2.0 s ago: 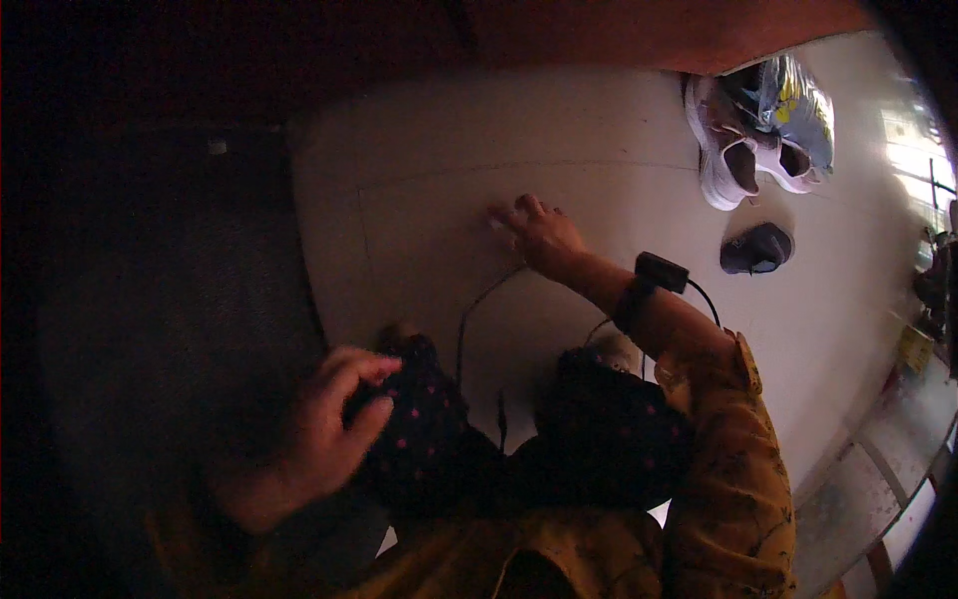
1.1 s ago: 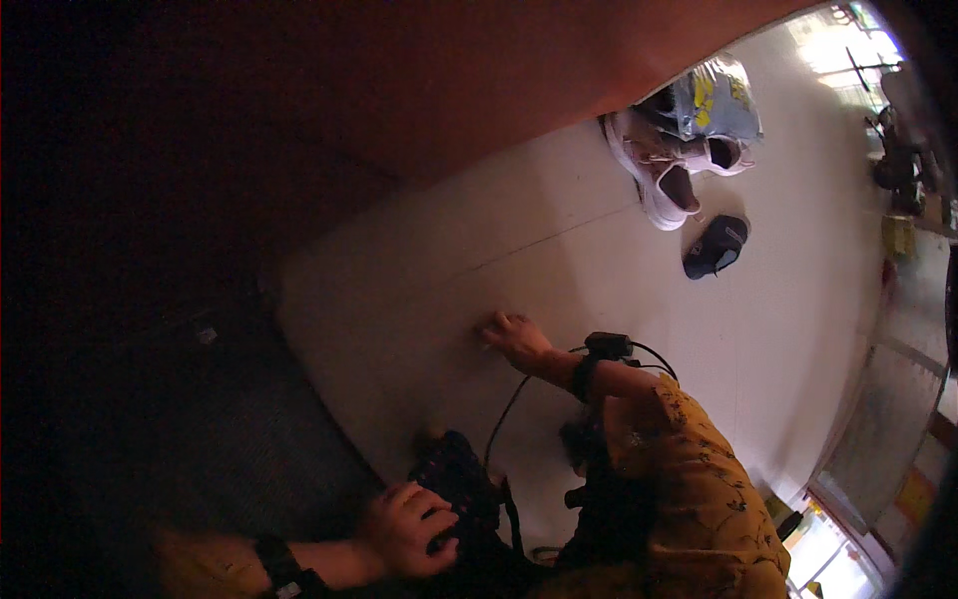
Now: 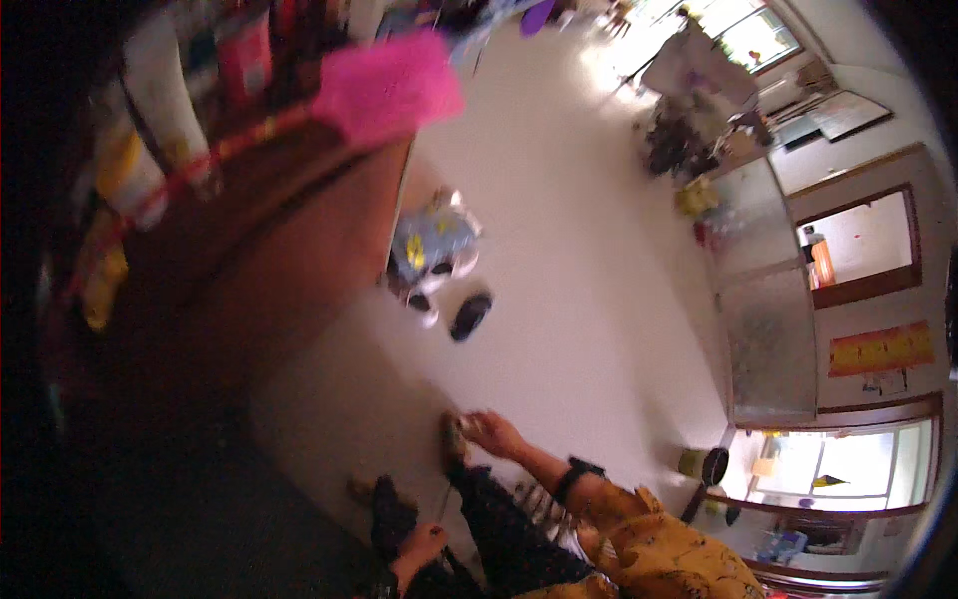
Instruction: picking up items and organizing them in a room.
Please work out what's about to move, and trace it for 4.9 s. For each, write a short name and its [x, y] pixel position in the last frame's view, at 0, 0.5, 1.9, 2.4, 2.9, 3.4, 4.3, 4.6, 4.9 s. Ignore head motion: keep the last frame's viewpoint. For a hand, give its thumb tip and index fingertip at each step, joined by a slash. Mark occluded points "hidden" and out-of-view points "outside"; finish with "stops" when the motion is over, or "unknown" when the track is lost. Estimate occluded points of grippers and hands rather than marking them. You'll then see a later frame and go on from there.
small white bottle: [464, 424] [616, 376] [704, 438] [722, 391] [761, 410] [754, 409] [741, 423] stops
left hand: [447, 533]/[440, 532] [493, 394]/[490, 384] [707, 446]/[697, 420] [751, 384]/[738, 390] [781, 403]/[769, 413] [775, 401]/[766, 409] [758, 414]/[749, 421] stops
right hand: [464, 432]/[468, 416] [620, 393]/[616, 370] [720, 458]/[736, 431] [892, 519]/[896, 498] unknown

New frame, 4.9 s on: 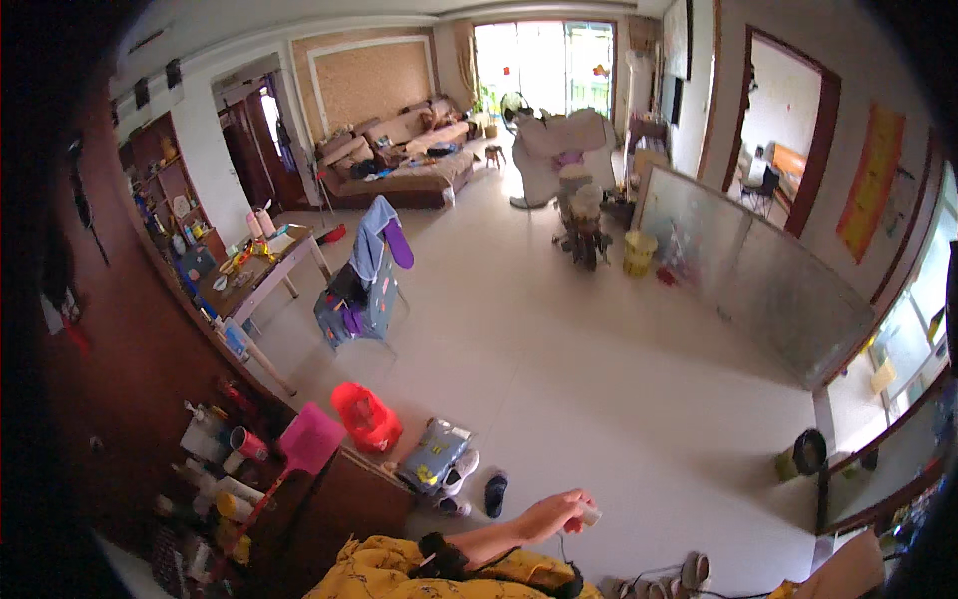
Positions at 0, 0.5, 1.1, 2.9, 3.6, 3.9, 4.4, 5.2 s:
small white bottle: [588, 514] [559, 502] [573, 512] [573, 537] [446, 532] [411, 521] [312, 536] [213, 516]
left hand: [580, 506]/[593, 509] [556, 498]/[569, 496] [582, 506]/[586, 505] [500, 530]/[503, 533] [431, 534]/[432, 529] [400, 528]/[395, 521] [308, 543]/[305, 544] [207, 513]/[205, 517]

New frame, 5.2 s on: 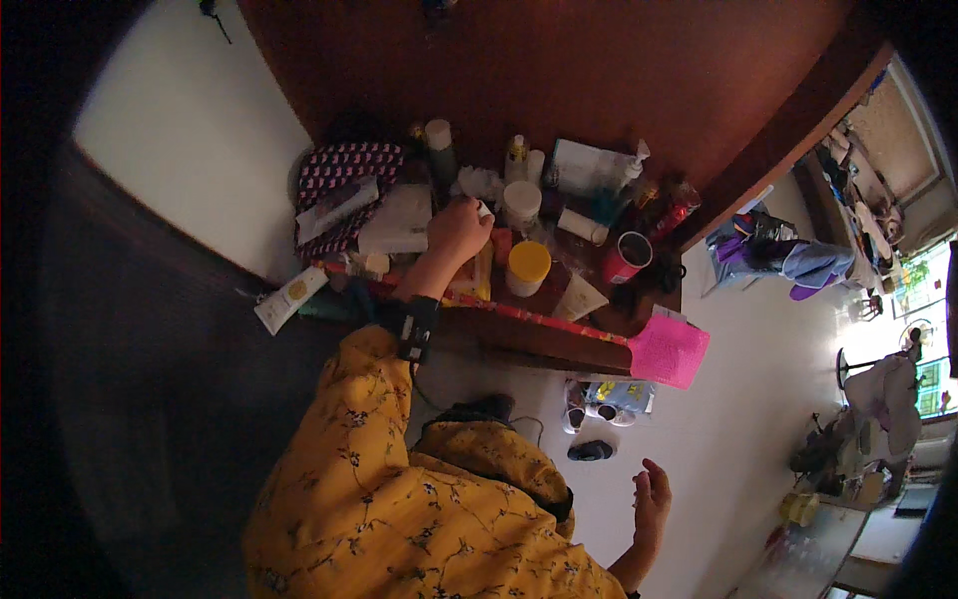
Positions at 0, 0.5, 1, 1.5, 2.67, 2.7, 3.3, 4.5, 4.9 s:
small white bottle: [482, 211] hidden hidden hidden hidden hidden [459, 189] stops
crumpled white tissue: [477, 183] [477, 183] [477, 183] [491, 168] [448, 239] [445, 252] [508, 385] [456, 188] [468, 170]
left hand: [491, 216]/[478, 209] [467, 218]/[466, 217] [476, 189]/[469, 187] [479, 187]/[477, 180] [400, 207]/[408, 189] [395, 220]/[402, 198] [503, 355]/[502, 341] [445, 149]/[441, 151] [450, 144]/[453, 146]
right hand: [643, 475]/[645, 463] [636, 472]/[641, 461] [627, 469]/[633, 457] [627, 472]/[636, 458] [662, 443]/[663, 426] [664, 442]/[665, 425] [680, 405]/[679, 396] [679, 409]/[680, 399] [668, 419]/[670, 409]

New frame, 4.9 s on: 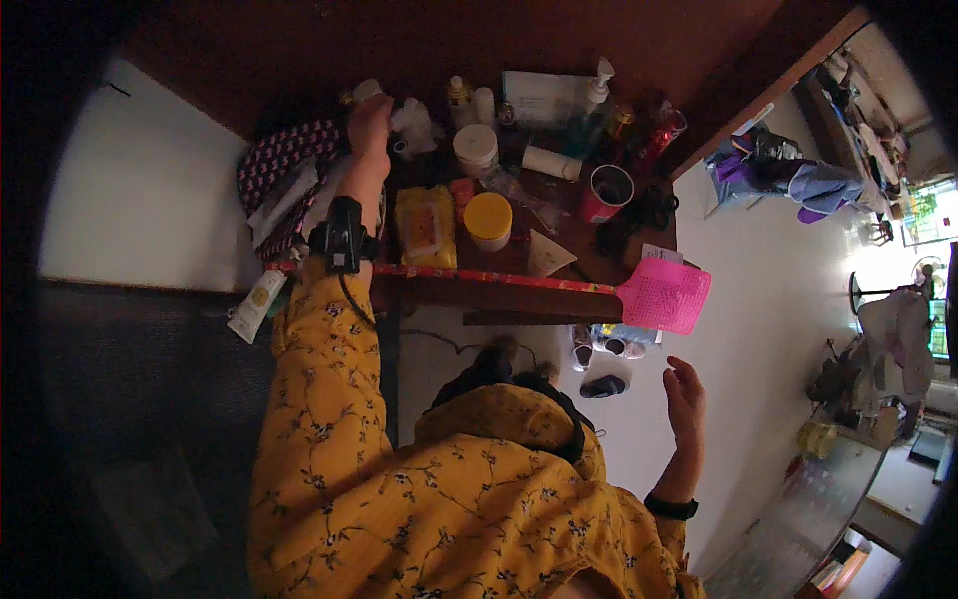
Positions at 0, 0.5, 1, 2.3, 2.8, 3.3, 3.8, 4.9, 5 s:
clear plastic goggles: [524, 196] [524, 196] [524, 196] [524, 196] [524, 196] [541, 176] [546, 117] [896, 177] [907, 169]
left hand: [387, 103]/[392, 104] [398, 138]/[401, 135] [386, 222]/[392, 221] [364, 292]/[374, 285] [376, 278]/[386, 271] [385, 290]/[393, 283] [384, 273]/[395, 268] [389, 265]/[396, 259] [395, 267]/[403, 261]
right hand: [668, 373]/[671, 360] [651, 353]/[654, 340] [655, 306]/[657, 295] [547, 210]/[534, 208] [549, 205]/[544, 204] [566, 206]/[562, 202] [564, 144]/[558, 135] [868, 145]/[860, 124] [879, 129]/[871, 111]

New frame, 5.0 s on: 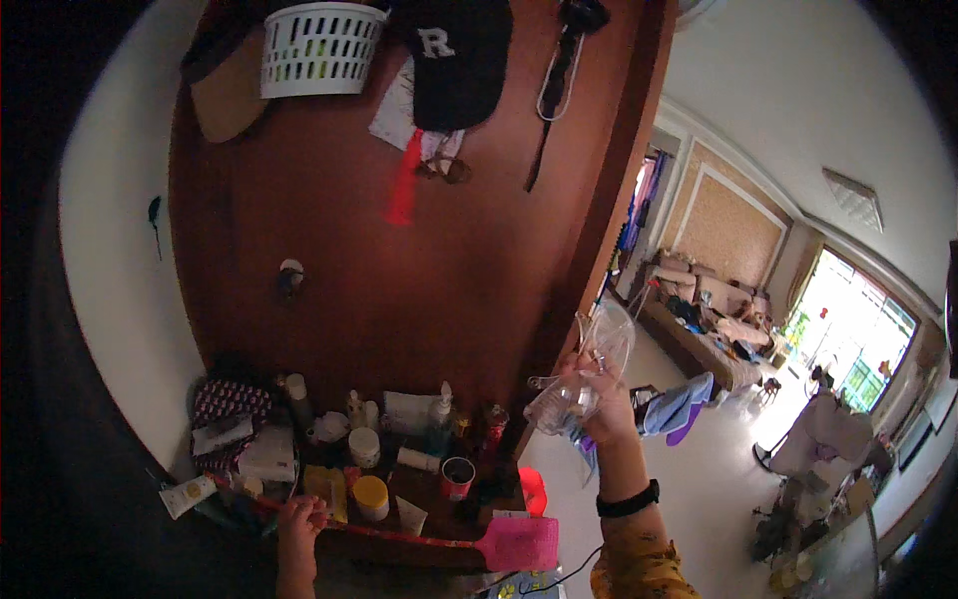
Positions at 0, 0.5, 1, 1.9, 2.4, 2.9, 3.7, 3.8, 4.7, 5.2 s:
clear plastic goggles: [582, 374] [573, 317] [595, 192] [302, 422] [290, 445] [239, 426] [271, 377] [282, 355] outside outside
left hand: [305, 504]/[310, 502] [278, 511]/[283, 510] [237, 513]/[242, 515] [337, 481]/[322, 434] [389, 489]/[366, 433] [318, 438]/[317, 416] [334, 444]/[315, 390] [330, 446]/[310, 396] [258, 500]/[272, 496] [250, 514]/[264, 504]
right hand: [588, 359]/[584, 350] [587, 294]/[587, 297] [609, 173]/[608, 181] [359, 407]/[352, 374] [335, 439]/[332, 397] [344, 480]/[319, 427] [370, 449]/[361, 419] [380, 426]/[374, 399] [619, 15]/[632, 9] [617, 1]/outside

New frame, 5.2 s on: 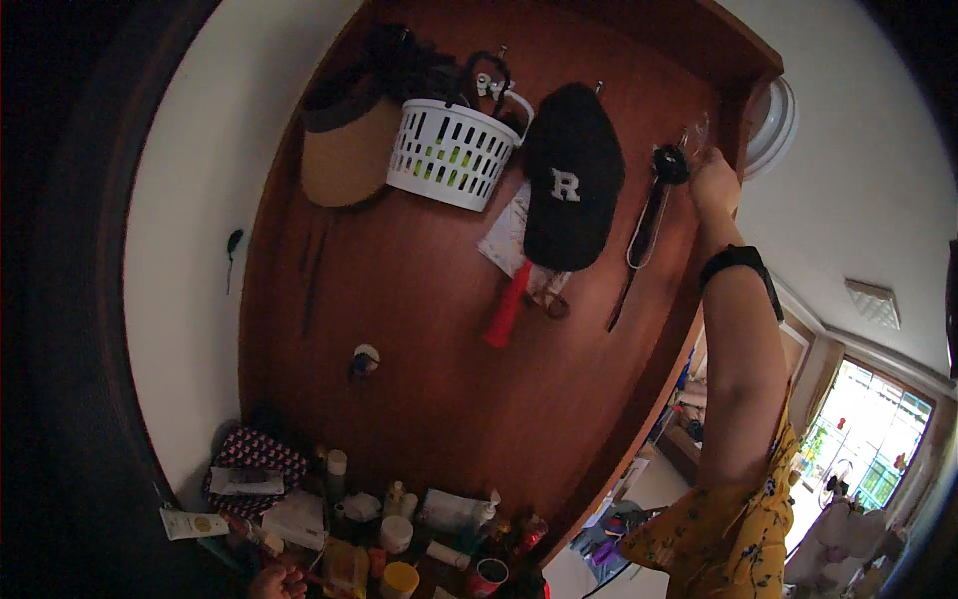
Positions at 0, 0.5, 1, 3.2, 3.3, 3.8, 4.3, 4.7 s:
clear plastic goggles: [695, 145] [671, 156] [673, 166] [682, 180] [682, 180] [682, 180] hidden hidden
left hand: [272, 571]/[287, 565] [267, 566]/[282, 559] [288, 555]/[295, 542] [329, 587]/[339, 589] [343, 595]/[353, 596] outside outside outside
right hand: [698, 160]/[707, 152] [682, 163]/[689, 159] [678, 188]/[687, 177] [568, 548]/[560, 529] [591, 558]/[583, 542] outside outside outside

